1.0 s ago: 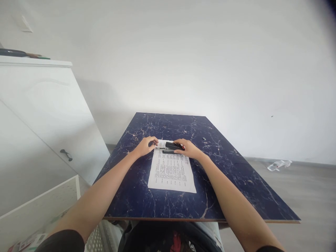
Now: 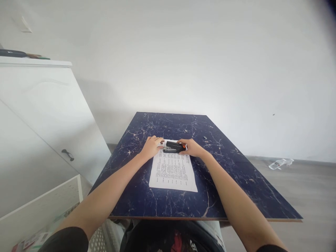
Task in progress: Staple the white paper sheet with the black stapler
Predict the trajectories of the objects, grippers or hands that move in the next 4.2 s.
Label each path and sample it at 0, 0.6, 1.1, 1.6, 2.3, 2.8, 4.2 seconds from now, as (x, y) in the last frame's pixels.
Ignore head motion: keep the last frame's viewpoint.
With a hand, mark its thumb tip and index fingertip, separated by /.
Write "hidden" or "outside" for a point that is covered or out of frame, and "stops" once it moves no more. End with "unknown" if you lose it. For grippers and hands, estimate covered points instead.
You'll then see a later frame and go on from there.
black stapler: (174, 147) (174, 147) (174, 147) (175, 146) (177, 146) (202, 149) (223, 153)
white printed paper sheet: (173, 167) (173, 167) (173, 167) (173, 167) (173, 167) (203, 168) (226, 172)
right hand: (181, 153)/(177, 144) (180, 154)/(177, 145) (180, 153)/(177, 145) (177, 151)/(176, 146) (178, 149)/(175, 144) (203, 152)/(201, 148) (162, 152)/(169, 155)

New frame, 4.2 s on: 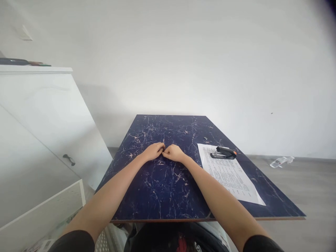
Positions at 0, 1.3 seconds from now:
left hand: (161, 149)/(165, 150) (165, 165)/(155, 155)

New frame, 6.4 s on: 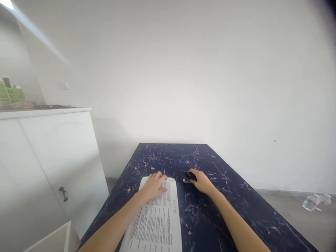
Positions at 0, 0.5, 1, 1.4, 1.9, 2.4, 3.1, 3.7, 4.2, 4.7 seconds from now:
white printed paper sheet: (156, 213) (162, 220) (165, 222) (168, 230) (170, 224) (172, 225) (173, 225) (175, 227) stops
left hand: (167, 189)/(167, 181) (170, 189)/(171, 184) (173, 190)/(174, 186) (178, 196)/(181, 189) (180, 203)/(185, 190) (181, 202)/(185, 189) (183, 203)/(185, 190) stops
right hand: (192, 180)/(188, 176) (189, 183)/(184, 177) (189, 183)/(184, 178) (187, 183)/(182, 178) (188, 183)/(183, 178) (185, 171)/(183, 176) (183, 176)/(184, 181) (183, 176)/(184, 181) (183, 176)/(184, 181) (180, 178)/(183, 181)

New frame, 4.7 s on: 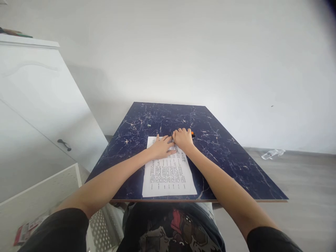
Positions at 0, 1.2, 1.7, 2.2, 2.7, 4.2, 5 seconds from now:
black stapler: (182, 136) (192, 132) (174, 139) (175, 136) (181, 136) (178, 137) (177, 138)
white printed paper sheet: (168, 167) (168, 167) (168, 166) (171, 160) stops
left hand: (177, 152)/(177, 144) (175, 151)/(178, 143) (162, 140)/(169, 139) (166, 140)/(171, 138) (168, 143)/(170, 141) (169, 144)/(167, 135) (167, 141)/(167, 140)
right hand: (175, 133)/(177, 136) (197, 122)/(194, 130) (174, 127)/(175, 138) (175, 126)/(176, 135) (191, 128)/(188, 131) (184, 134)/(182, 132) (179, 140)/(179, 137)

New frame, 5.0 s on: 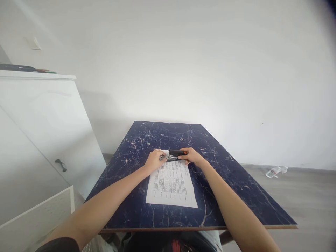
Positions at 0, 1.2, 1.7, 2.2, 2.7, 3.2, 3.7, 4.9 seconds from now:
black stapler: (176, 155) (174, 146) (171, 149) (171, 149) (177, 146) (173, 154) stops
left hand: (166, 159)/(167, 158) (155, 145)/(163, 149) (156, 146)/(162, 150) (156, 147)/(161, 150) (148, 142)/(150, 148) (159, 146)/(158, 151) (172, 159)/(172, 159) (166, 155)/(166, 153)
right hand: (178, 158)/(178, 154) (180, 150)/(177, 144) (182, 150)/(174, 148) (181, 150)/(173, 150) (178, 149)/(179, 144) (174, 158)/(174, 152) (178, 148)/(180, 148) (192, 143)/(193, 145)

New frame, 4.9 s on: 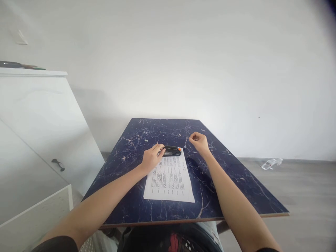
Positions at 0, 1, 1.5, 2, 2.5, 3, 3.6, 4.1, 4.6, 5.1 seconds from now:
small strip of staples: hidden hidden hidden hidden hidden (152, 141) (156, 147) (158, 150) hidden hidden
left hand: (163, 151)/(163, 149) (153, 143)/(154, 144) (144, 144)/(147, 144) (147, 147)/(149, 141) (145, 146)/(149, 147) (151, 141)/(150, 142) (159, 149)/(158, 148) (159, 154)/(160, 151) stops
right hand: (189, 139)/(190, 140) (205, 141)/(203, 140) (200, 143)/(197, 142) (190, 148)/(185, 141) (188, 152)/(183, 146) (189, 151)/(184, 147) (188, 151)/(183, 150) stops

